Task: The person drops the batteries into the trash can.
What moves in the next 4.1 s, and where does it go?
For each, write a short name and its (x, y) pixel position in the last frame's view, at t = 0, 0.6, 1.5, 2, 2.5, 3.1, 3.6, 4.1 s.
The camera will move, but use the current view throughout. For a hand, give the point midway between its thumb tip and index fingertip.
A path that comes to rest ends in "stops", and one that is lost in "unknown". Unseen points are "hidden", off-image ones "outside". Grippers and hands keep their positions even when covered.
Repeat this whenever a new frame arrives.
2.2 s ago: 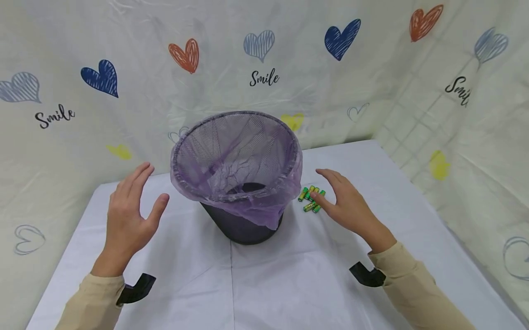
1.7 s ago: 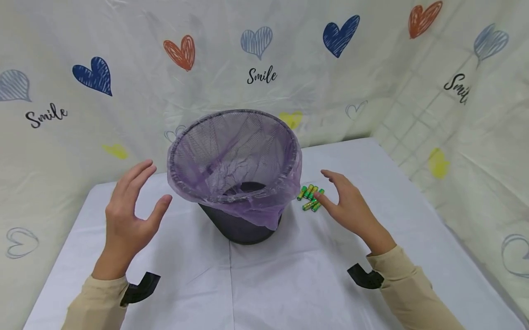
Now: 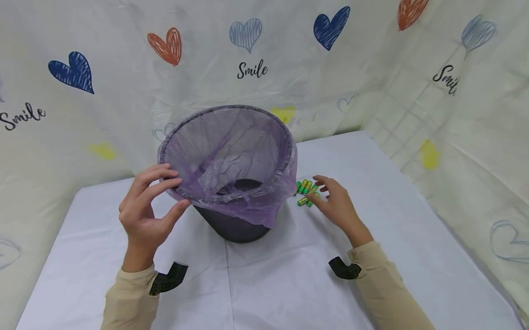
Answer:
green and yellow battery: (303, 201) (303, 201) (305, 199) (305, 199) (306, 198) (305, 192) (304, 185) (307, 179)
right hand: (317, 187) (317, 194) (313, 199) (312, 200) (313, 199) (313, 192) (311, 186) (314, 180)

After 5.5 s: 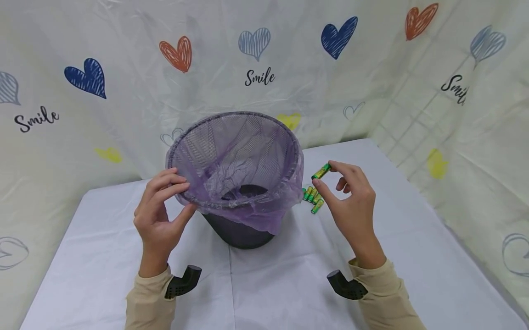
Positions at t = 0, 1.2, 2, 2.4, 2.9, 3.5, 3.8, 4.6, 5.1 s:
green and yellow battery: (322, 171) (303, 151) (288, 151) (284, 151) (281, 154) hidden hidden hidden hidden
right hand: (330, 173) (312, 152) (296, 152) (293, 153) (290, 155) (294, 156) (301, 154) (320, 159) (326, 166)

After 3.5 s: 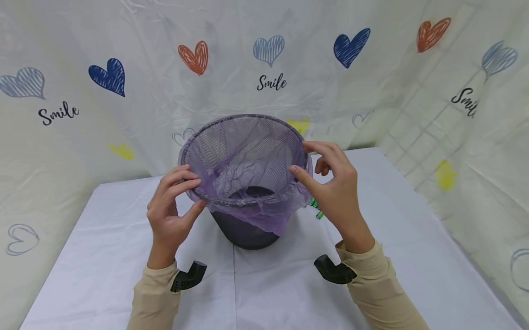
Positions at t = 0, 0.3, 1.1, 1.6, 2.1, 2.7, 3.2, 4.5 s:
right hand: (305, 158) (312, 157) (330, 163) (335, 170) (339, 171) (342, 170) (342, 171) (339, 177)

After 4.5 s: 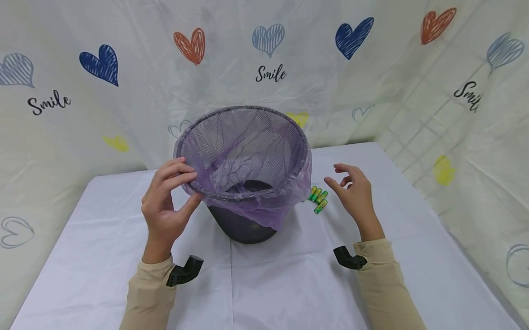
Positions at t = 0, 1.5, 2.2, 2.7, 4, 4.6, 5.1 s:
green and yellow battery: (322, 196) (322, 196) (322, 196) (322, 196) (322, 194) (323, 189) (327, 183)
right hand: (338, 172) (333, 183) (330, 190) (327, 193) (328, 194) (330, 189) (333, 182)

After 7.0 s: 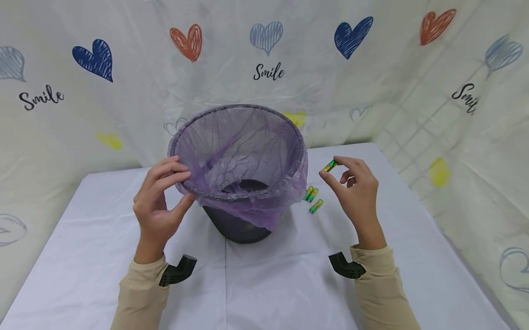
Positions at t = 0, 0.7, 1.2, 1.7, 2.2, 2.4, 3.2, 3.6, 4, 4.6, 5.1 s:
green and yellow battery: (328, 167) (329, 165) (328, 165) (330, 165) (325, 161) (323, 159) (307, 156) (304, 153) (300, 152) (293, 157) hidden
right hand: (335, 167) (337, 165) (337, 166) (338, 166) (335, 163) (333, 160) (315, 158) (312, 155) (308, 152) (302, 156) (306, 160)

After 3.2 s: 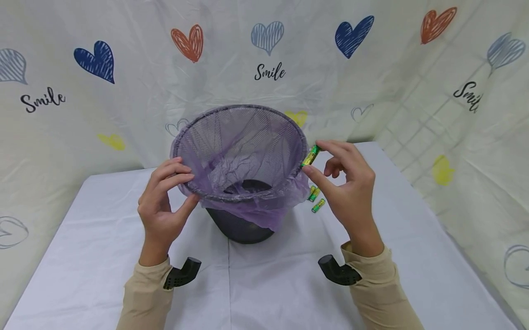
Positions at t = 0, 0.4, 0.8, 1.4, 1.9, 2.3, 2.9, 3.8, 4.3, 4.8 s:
green and yellow battery: (311, 156) (307, 153) (303, 152) (296, 157) hidden hidden hidden hidden hidden hidden
right hand: (318, 157) (315, 154) (311, 152) (305, 156) (309, 159) (317, 161) (327, 163) (333, 166) stops

